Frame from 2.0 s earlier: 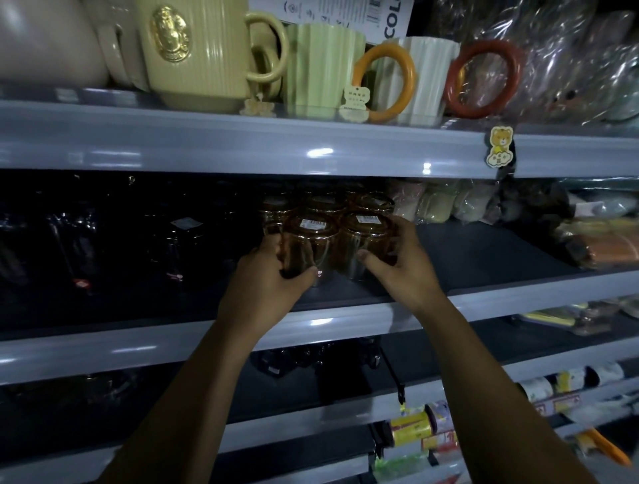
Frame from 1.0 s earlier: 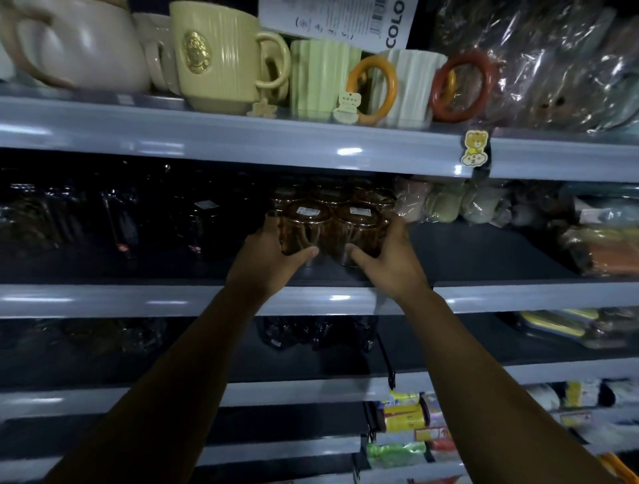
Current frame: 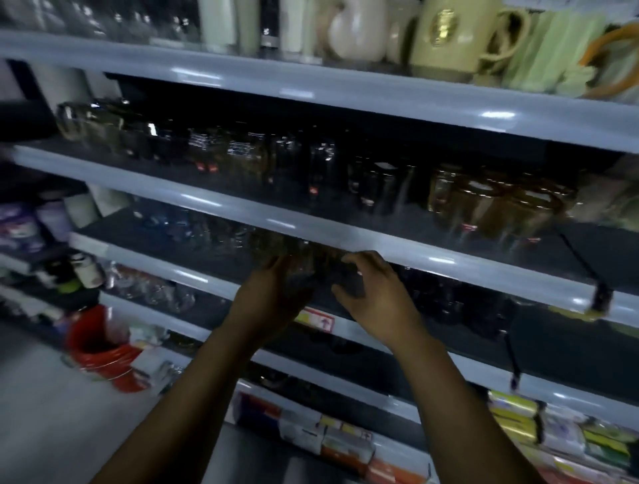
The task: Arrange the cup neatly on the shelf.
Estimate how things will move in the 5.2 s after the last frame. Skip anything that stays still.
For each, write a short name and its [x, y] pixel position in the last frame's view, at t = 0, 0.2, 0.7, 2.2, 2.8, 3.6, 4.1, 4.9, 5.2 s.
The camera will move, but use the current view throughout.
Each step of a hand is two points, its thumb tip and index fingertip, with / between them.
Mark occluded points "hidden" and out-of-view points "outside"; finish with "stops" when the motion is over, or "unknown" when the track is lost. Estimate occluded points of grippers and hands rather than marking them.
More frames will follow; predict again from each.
blue glass cup: hidden [145, 214] [145, 214] [108, 204] [82, 202] [97, 208] [96, 204] [95, 197] [95, 197]
left hand: [313, 292]/[298, 256] [230, 287]/[218, 254] [113, 264]/[108, 241] [123, 211]/[115, 215] [91, 212]/[109, 225] [102, 221]/[115, 213] [109, 224]/[121, 218] [113, 220]/[121, 214] [89, 226]/[90, 217]
right hand: [333, 286]/[343, 261] [251, 282]/[263, 258] [138, 264]/[151, 242] [118, 228]/[124, 226] [93, 216]/[114, 214] [112, 231]/[141, 208] [111, 229]/[129, 224] [144, 219]/[159, 207] [148, 224]/[154, 229]

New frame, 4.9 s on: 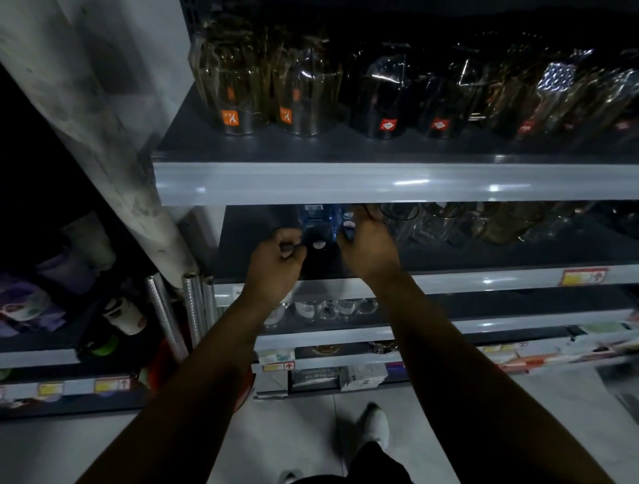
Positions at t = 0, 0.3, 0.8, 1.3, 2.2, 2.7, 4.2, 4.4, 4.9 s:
blue glass cup: [348, 222] [353, 230] [334, 273] [325, 273] [360, 239] [358, 241] [357, 222] stops
clear glass cup with red sticker: [399, 220] [399, 220] [399, 220] [399, 220] [399, 220] [399, 220] [398, 223] [398, 224] [422, 253]
left hand: [302, 248]/[302, 236] [300, 274]/[305, 260] [348, 306]/[330, 250] [333, 272]/[319, 254] [292, 270]/[297, 262] [307, 262]/[305, 242] [314, 249]/[301, 232] [321, 270]/[314, 251] [400, 281]/[379, 262]
right hand: [340, 232]/[348, 206] [349, 237]/[350, 240] [347, 277]/[349, 279] [374, 275]/[382, 258] [353, 254]/[361, 206] [356, 252]/[363, 213] [380, 229]/[399, 214] [388, 229]/[400, 227] [440, 251]/[441, 262]

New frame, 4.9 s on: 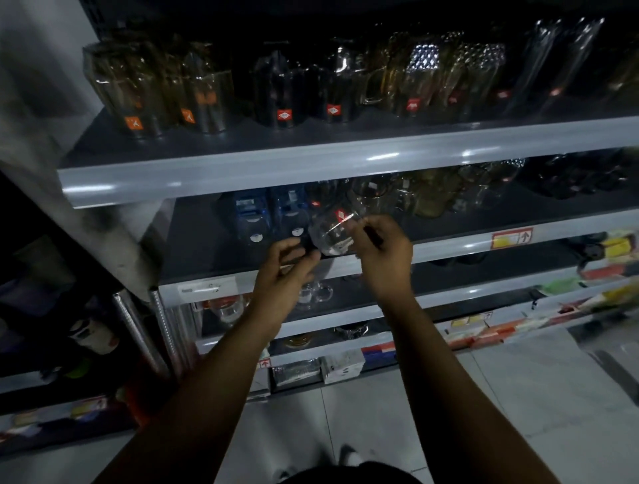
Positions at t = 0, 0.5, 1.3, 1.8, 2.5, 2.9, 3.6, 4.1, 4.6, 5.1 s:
clear glass cup with red sticker: [335, 229] [368, 242] [350, 216] [340, 214] [338, 205] [338, 207] [345, 200] stops
clear glass cup with red sticker: [371, 197] [371, 197] [371, 197] [371, 197] [371, 197] [371, 197] [368, 205] [386, 213] [381, 238] [376, 241]
left hand: [319, 256]/[305, 243] [357, 228]/[332, 220] [342, 237]/[317, 210] [330, 244]/[329, 223] [331, 232]/[319, 209] [324, 234]/[315, 214] [335, 241]/[335, 228] [373, 209]/[383, 222] [384, 267]/[386, 219] [378, 265]/[390, 219]
right hand: [352, 225]/[356, 235] [369, 250]/[379, 240] [339, 239]/[353, 210] [330, 240]/[345, 214] [349, 229]/[342, 209] [349, 230]/[345, 206] [365, 216]/[364, 213] [393, 219]/[397, 227] [410, 216]/[398, 215] [391, 256]/[380, 231]

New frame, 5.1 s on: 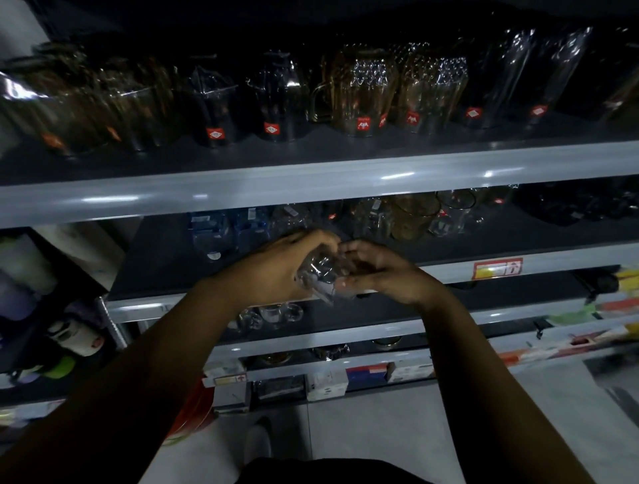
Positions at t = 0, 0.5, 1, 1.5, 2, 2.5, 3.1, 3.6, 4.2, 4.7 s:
clear glass cup with red sticker: [323, 271] [340, 239] [336, 234] [335, 227] stops
smoky amber glass cup: [412, 216] [412, 216] [412, 216] [412, 216] [412, 216] [412, 216] [412, 216] [411, 218] [424, 222] [439, 229]
left hand: [323, 299]/[338, 248] [323, 255]/[327, 237] [333, 256]/[335, 235] [320, 255]/[327, 237] [323, 250]/[325, 232] [319, 269]/[326, 256] [340, 254]/[339, 214] [346, 247]/[350, 219] [412, 258]/[396, 228] [454, 240]/[432, 214]
right hand: [339, 289]/[335, 259] [331, 259]/[345, 237] [335, 259]/[348, 235] [335, 256]/[337, 242] [347, 247]/[349, 230] [368, 254]/[377, 225] [369, 245]/[383, 210] [384, 242]/[401, 218] [434, 227]/[433, 228] [467, 232]/[461, 239]

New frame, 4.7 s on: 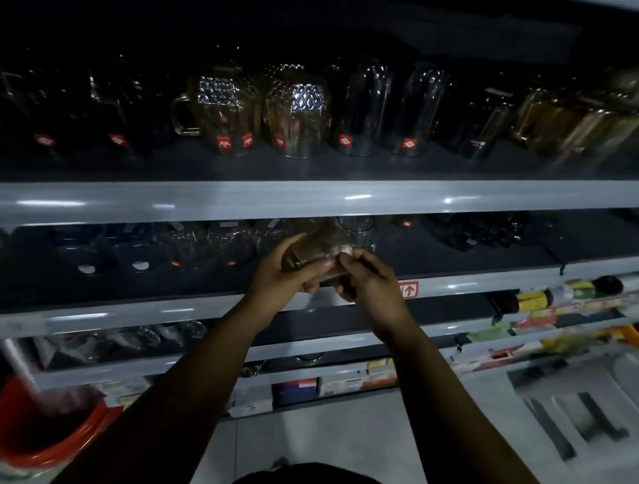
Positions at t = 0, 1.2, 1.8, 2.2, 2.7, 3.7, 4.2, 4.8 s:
smoky amber glass cup: [318, 252] [316, 241] stops
clear glass mug with handle: [356, 233] [356, 233] [356, 233] [356, 233] [356, 238] [359, 272] [371, 271] [372, 240]
left hand: [328, 265]/[315, 237] [285, 264]/[274, 224] [284, 269]/[275, 226] [285, 265]/[278, 228] [318, 278]/[320, 261] [374, 263]/[360, 239] [386, 292]/[366, 243] [316, 263]/[301, 243]
right hand: [343, 257]/[338, 264] [296, 254]/[324, 237] [307, 258]/[333, 239] [317, 258]/[338, 239] [350, 241]/[357, 243] [397, 279]/[398, 269] [365, 303]/[374, 258] [361, 262]/[383, 232]

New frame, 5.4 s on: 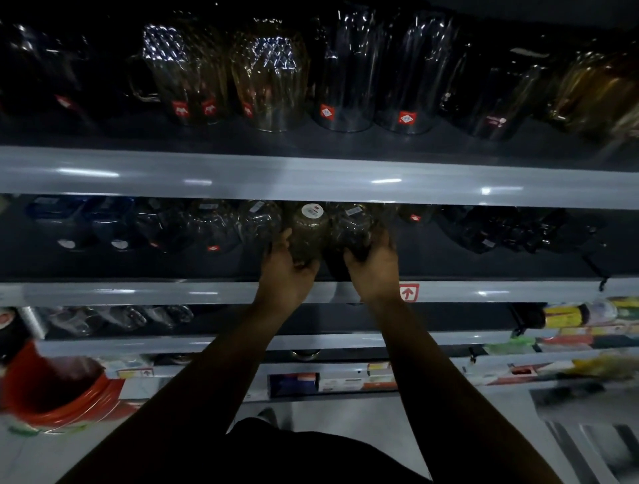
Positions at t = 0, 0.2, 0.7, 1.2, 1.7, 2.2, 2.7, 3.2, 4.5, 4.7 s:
dark smoked glass cup: [467, 228] [467, 228] [467, 228] [467, 228] [467, 228] [478, 232] [486, 259] [478, 249] [477, 237] [479, 236]
left hand: [312, 262]/[292, 230] [312, 265]/[291, 233] [314, 271]/[313, 247] [374, 278]/[378, 252] [475, 264]/[479, 241] [500, 239]/[489, 228] [500, 255]/[486, 259] [477, 242]/[482, 250] [480, 254]/[473, 231] [479, 253]/[475, 232]
right hand: [347, 254]/[371, 226] [345, 251]/[365, 230] [346, 253]/[361, 232] [415, 280]/[442, 258] [505, 286]/[526, 262] [530, 284]/[544, 262] [510, 276]/[532, 261] [493, 250]/[512, 231] [496, 245]/[502, 238] [496, 248]/[499, 238]

